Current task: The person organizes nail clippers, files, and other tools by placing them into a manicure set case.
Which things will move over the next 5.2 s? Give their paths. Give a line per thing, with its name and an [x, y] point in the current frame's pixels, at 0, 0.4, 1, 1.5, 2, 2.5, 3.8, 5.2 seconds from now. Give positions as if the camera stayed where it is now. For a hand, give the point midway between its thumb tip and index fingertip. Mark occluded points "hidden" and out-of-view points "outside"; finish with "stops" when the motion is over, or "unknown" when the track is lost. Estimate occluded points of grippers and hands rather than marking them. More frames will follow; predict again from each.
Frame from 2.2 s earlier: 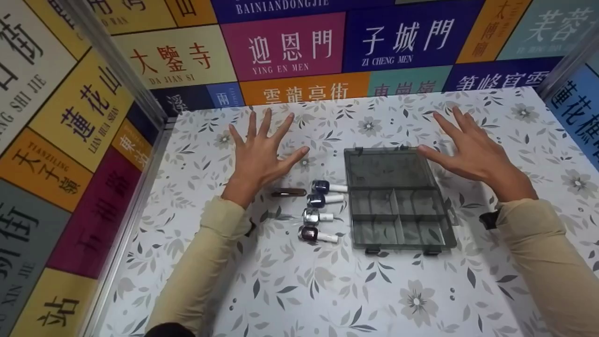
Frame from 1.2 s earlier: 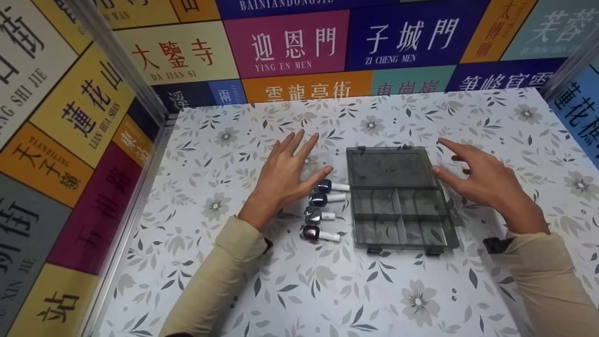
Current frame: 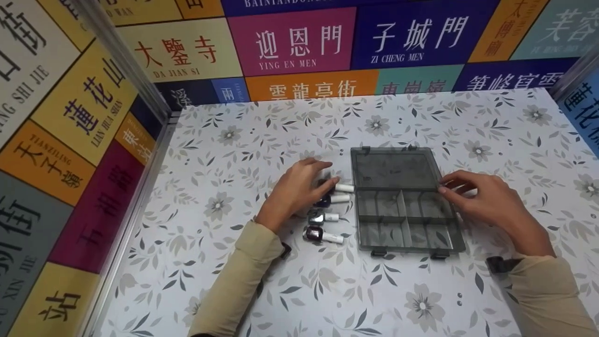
navy nail polish bottle with white cap: [335, 187] [334, 186] [334, 186] [334, 185] [333, 181] [337, 178] [373, 191] [375, 197]
left hand: [340, 168] [340, 178] [342, 181] [343, 182] [338, 180] [343, 176] [374, 188] [381, 193]

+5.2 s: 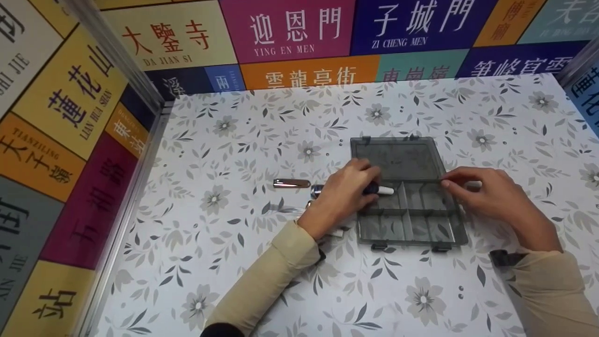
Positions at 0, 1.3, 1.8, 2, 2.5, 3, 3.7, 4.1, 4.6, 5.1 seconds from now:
navy nail polish bottle with white cap: [320, 191] [320, 191] [320, 191] [320, 191] [327, 191] [328, 190] [335, 182] [345, 179] [359, 184] [376, 188]
left hand: [382, 185] [366, 177] [349, 177] [341, 179] [337, 186] [337, 188] [342, 179] [352, 177] [367, 181] [383, 186]

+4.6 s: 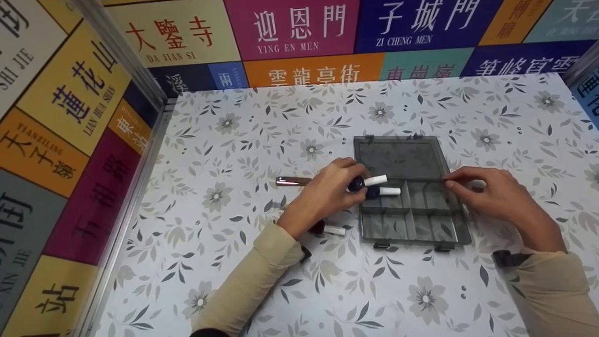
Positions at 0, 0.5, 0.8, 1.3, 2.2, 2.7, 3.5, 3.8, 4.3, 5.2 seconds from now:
navy nail polish bottle with white cap: [363, 183] [380, 187] [384, 189] [382, 192] [381, 204] stops
left hand: [370, 180] [386, 184] [391, 185] [390, 190] [386, 196] [385, 194] [363, 185] [348, 181] [325, 177] [307, 179]

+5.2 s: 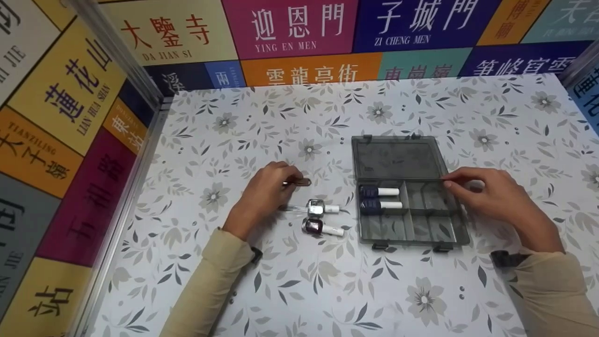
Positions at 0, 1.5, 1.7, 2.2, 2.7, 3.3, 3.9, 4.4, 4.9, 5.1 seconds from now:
metal nail clipper: [295, 182] [350, 176] [360, 178] [381, 180] [397, 183] [412, 189] [428, 192] [432, 198] [429, 203] [429, 204]
left hand: [305, 179] [356, 175] [366, 177] [386, 180] [403, 183] [419, 186] [434, 191] [441, 196] [439, 196] [436, 197]

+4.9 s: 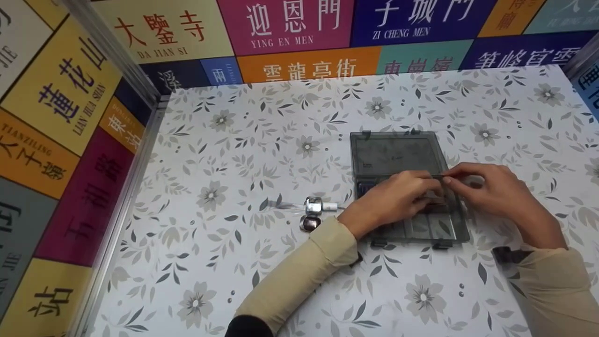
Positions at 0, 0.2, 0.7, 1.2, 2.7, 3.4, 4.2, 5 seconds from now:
silver nail polish bottle with white cap: [320, 206] [320, 206] [320, 206] hidden [321, 205] [321, 206] [323, 202] [342, 201]
left hand: [439, 193] [435, 193] [415, 186] [382, 181] [331, 197] [330, 205] [332, 201] [349, 201]

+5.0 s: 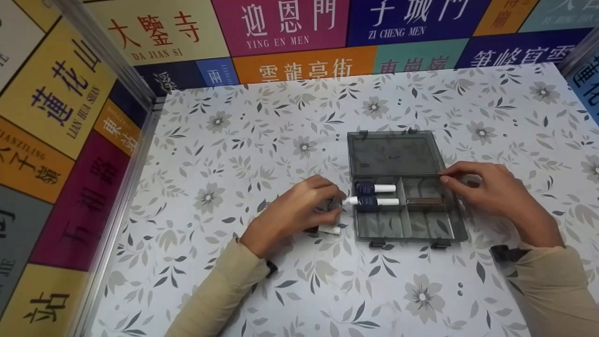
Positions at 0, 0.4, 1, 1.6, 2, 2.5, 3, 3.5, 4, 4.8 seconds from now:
silver nail polish bottle with white cap: [340, 202] [356, 203] [375, 211] [377, 216] [375, 216] [374, 220] stops
left hand: [347, 201] [363, 202] [382, 209] [385, 213] [384, 213] [375, 214] [368, 210] [336, 213] [331, 225] [329, 225]

